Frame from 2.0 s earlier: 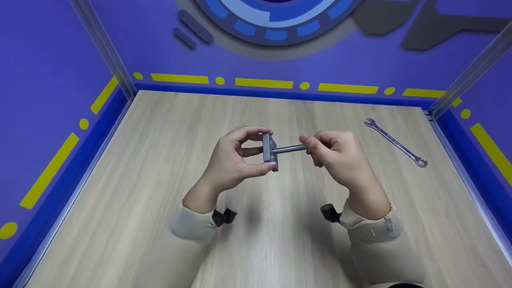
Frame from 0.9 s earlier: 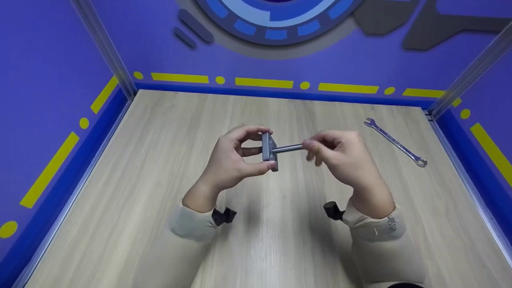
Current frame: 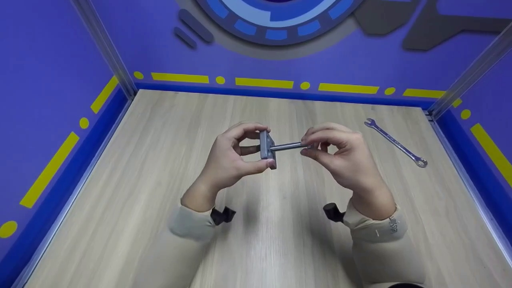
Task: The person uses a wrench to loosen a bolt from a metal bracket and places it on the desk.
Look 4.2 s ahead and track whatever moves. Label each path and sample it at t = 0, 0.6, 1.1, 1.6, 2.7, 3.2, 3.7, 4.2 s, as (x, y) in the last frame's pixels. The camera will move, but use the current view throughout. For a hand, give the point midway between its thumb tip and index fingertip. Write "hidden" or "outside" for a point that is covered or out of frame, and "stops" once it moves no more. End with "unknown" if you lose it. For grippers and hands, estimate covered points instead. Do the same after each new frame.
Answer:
square metal bracket with holes: (267, 148) (269, 148) (268, 147) (265, 146) (249, 147) (245, 153) (239, 154) (235, 153)
left hand: (274, 149) (276, 152) (275, 150) (271, 147) (249, 148) (245, 153) (240, 155) (234, 158)
right hand: (304, 151) (306, 151) (304, 147) (303, 147) (307, 141) (306, 149) (307, 153) (308, 154)

